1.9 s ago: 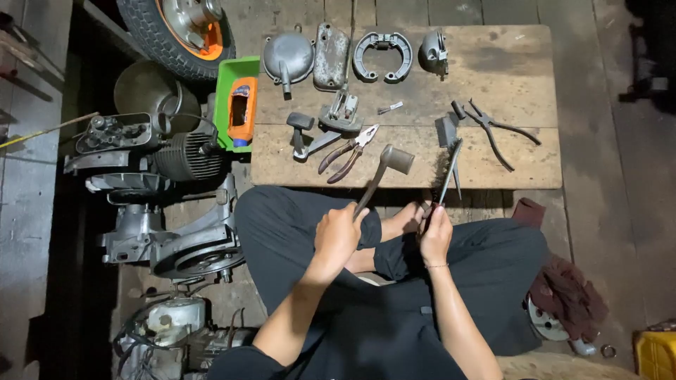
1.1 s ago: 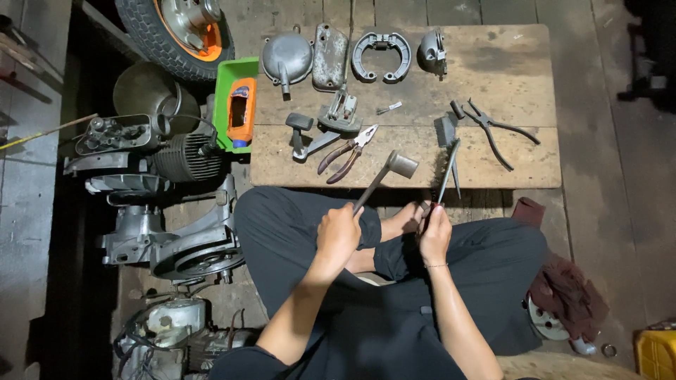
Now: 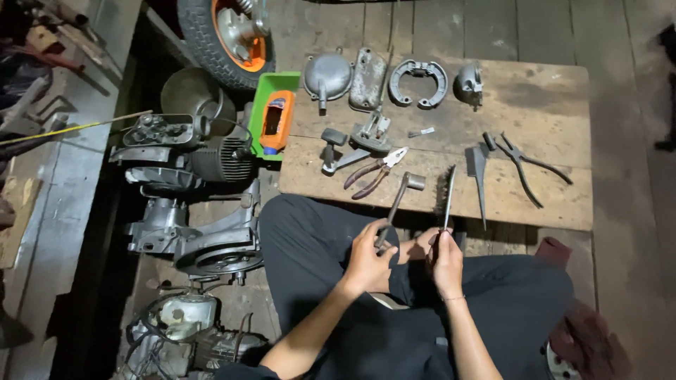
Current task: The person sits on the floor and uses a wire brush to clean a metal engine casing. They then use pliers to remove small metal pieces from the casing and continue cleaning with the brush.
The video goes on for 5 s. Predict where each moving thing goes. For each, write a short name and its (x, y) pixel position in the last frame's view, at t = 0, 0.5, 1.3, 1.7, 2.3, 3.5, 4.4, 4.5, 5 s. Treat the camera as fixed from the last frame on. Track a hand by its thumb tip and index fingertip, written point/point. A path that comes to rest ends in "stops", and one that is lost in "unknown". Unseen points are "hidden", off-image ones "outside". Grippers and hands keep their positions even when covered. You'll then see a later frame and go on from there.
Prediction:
red-handled wire brush: (448, 208) (430, 192) (417, 190) (418, 179) (419, 188) (420, 201) (416, 205) stops
left hand: (394, 249)/(388, 225) (402, 239)/(404, 230) (410, 232)/(403, 246) (408, 230)/(402, 245) (404, 229)/(399, 243) (408, 230)/(401, 245) stops
right hand: (446, 233)/(430, 245) (430, 214)/(423, 225) (418, 205)/(416, 216) (418, 196)/(416, 210) (418, 205)/(417, 211) (419, 220)/(418, 233) (413, 223)/(416, 230) (415, 223)/(416, 233) (413, 226)/(414, 238)

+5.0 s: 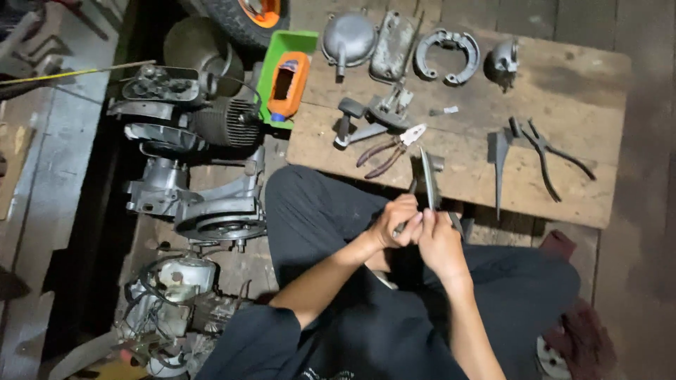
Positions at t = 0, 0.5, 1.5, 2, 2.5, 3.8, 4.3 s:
metal kick-start lever: (412, 187) (415, 185) (414, 184) (413, 184) (417, 182) (419, 192) (430, 192)
red-handled wire brush: (431, 190) (434, 186) (434, 184) (433, 187) (439, 165) (452, 182) (469, 187)
left hand: (419, 211)/(412, 230) (423, 211)/(414, 229) (422, 213)/(413, 229) (421, 212)/(413, 229) (426, 225)/(419, 233) (417, 251)/(412, 213) (417, 248)/(409, 217)
right hand: (427, 208)/(425, 220) (430, 206)/(427, 216) (432, 203)/(430, 218) (431, 205)/(427, 216) (439, 187)/(433, 195) (423, 211)/(436, 211) (431, 211)/(448, 204)

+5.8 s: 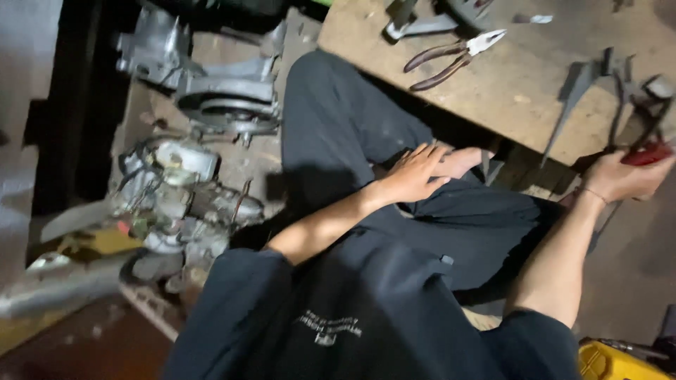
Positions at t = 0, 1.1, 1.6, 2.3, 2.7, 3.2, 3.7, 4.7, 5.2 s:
red-handled wire brush: (657, 140) (548, 66) (565, 74) stops
silver engine casing half with round housing: (226, 101) (226, 101) (226, 101) (234, 105) (226, 110) (216, 116) (210, 114) (210, 116) (199, 85)
left hand: (448, 178)/(451, 154) (270, 142)/(260, 128) (255, 157)/(248, 147) (272, 163)/(263, 154) (269, 162)/(260, 152) (266, 163)/(255, 158) (267, 161)/(262, 160) (183, 146)/(205, 134) (101, 183)/(143, 189)
right hand: (639, 144)/(654, 145) (516, 93)/(546, 98) (398, 42)/(406, 40) (264, 99)/(252, 77) (262, 119)/(252, 102) (262, 135)/(248, 115) (254, 129)/(242, 112) (257, 147)/(234, 136) (331, 88)/(332, 91)

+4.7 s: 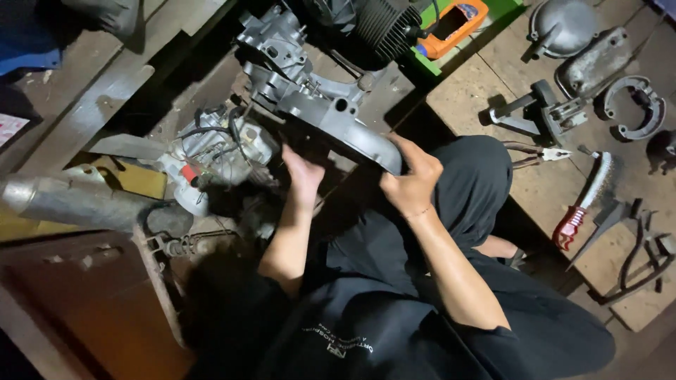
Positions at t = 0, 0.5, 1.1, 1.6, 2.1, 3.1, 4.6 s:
metal kick-start lever: (646, 280) (646, 280) (646, 280) (646, 280) (646, 280) (645, 273) outside
silver engine casing half with round housing: (322, 114) (344, 89) (407, 112) (518, 163) (429, 140) (401, 146) (382, 147)
left hand: (286, 127)/(307, 126) (236, 126)/(267, 147) (340, 114)/(319, 98) (463, 178)/(462, 173) (400, 154)/(418, 131) (382, 158)/(395, 130) (367, 156)/(374, 139)
right hand: (388, 156)/(384, 139) (461, 138)/(464, 140) (524, 151)/(520, 138) (618, 245)/(588, 249) (627, 277)/(623, 278) (634, 283)/(645, 295) outside

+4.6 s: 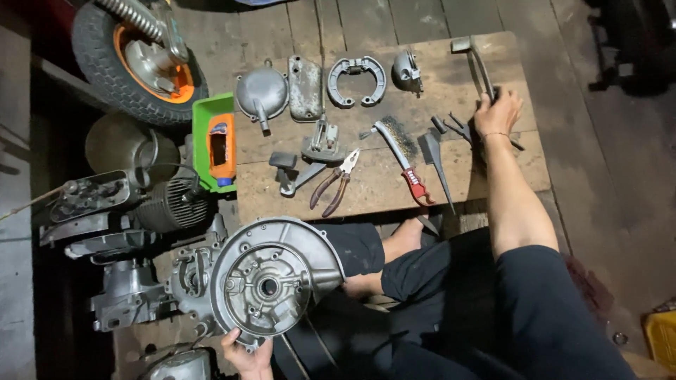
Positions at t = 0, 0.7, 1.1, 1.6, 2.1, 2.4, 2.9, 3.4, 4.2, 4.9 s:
metal brake pedal assembly: (313, 156) (305, 167) (302, 165) (310, 126) (344, 50) (347, 73) stops
combination pliers with maroon handles: (338, 178) (338, 178) (338, 178) (338, 178) (338, 178) (338, 178) (338, 178) (338, 178) (345, 185) (537, 150)
left hand: (235, 327)/(238, 295) (240, 328)/(242, 296) (239, 327)/(250, 298) (241, 326)/(252, 297) (242, 323)/(252, 300) (240, 323)/(248, 296) (234, 326)/(239, 294) stops
right hand: (487, 95)/(491, 90) (324, 171)/(315, 132) (316, 164)/(311, 127) (326, 115)/(311, 82) (355, 48)/(365, 21) (356, 69)/(368, 49) (353, 84)/(373, 57) (400, 191)/(407, 183) (329, 176)/(352, 161) (522, 149)/(542, 136)

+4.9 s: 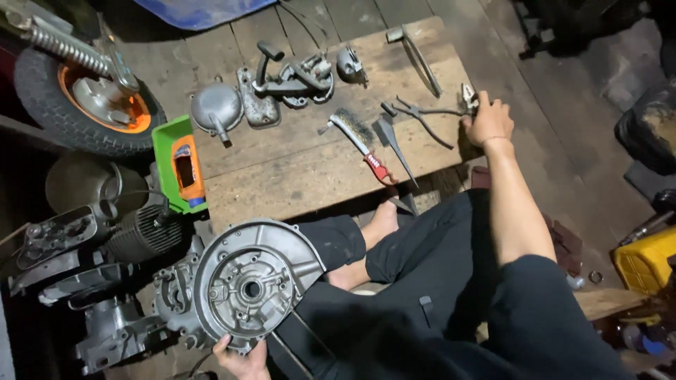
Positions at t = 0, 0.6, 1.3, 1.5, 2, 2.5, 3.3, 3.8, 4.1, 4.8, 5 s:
red-handled wire brush: (362, 148) (362, 148) (362, 148) (362, 148) (362, 148) (362, 148) (418, 116) (416, 126) stops
silver engine casing half with round housing: (240, 287) (238, 290) (239, 289) (238, 289) (239, 287) (241, 287) (242, 283) (240, 284) (251, 273) (308, 216) (318, 212)
dark steel snap-ring pliers: (423, 115) (423, 115) (433, 110) stops
gray brush with tapered handle: (390, 140) (390, 140) (390, 140) (390, 140) (391, 137) (411, 126) (404, 130) stops
left hand: (225, 331)/(223, 306) (224, 336)/(224, 312) (225, 335)/(221, 304) (225, 334)/(221, 303) (225, 334)/(222, 304) (225, 335)/(224, 302) (237, 315)/(228, 319) (226, 324)/(225, 302) (236, 322)/(237, 293) (292, 256)/(288, 246) (300, 252)/(298, 245)
right hand: (465, 116)/(480, 101) (453, 122)/(467, 102) (430, 118)/(446, 114) (426, 122)/(446, 109) (406, 165)/(407, 148) (417, 150)/(425, 136) (398, 137)/(414, 136) (394, 157)/(406, 150) (360, 212)/(361, 211) (391, 207)/(395, 196) (396, 197)/(400, 184)

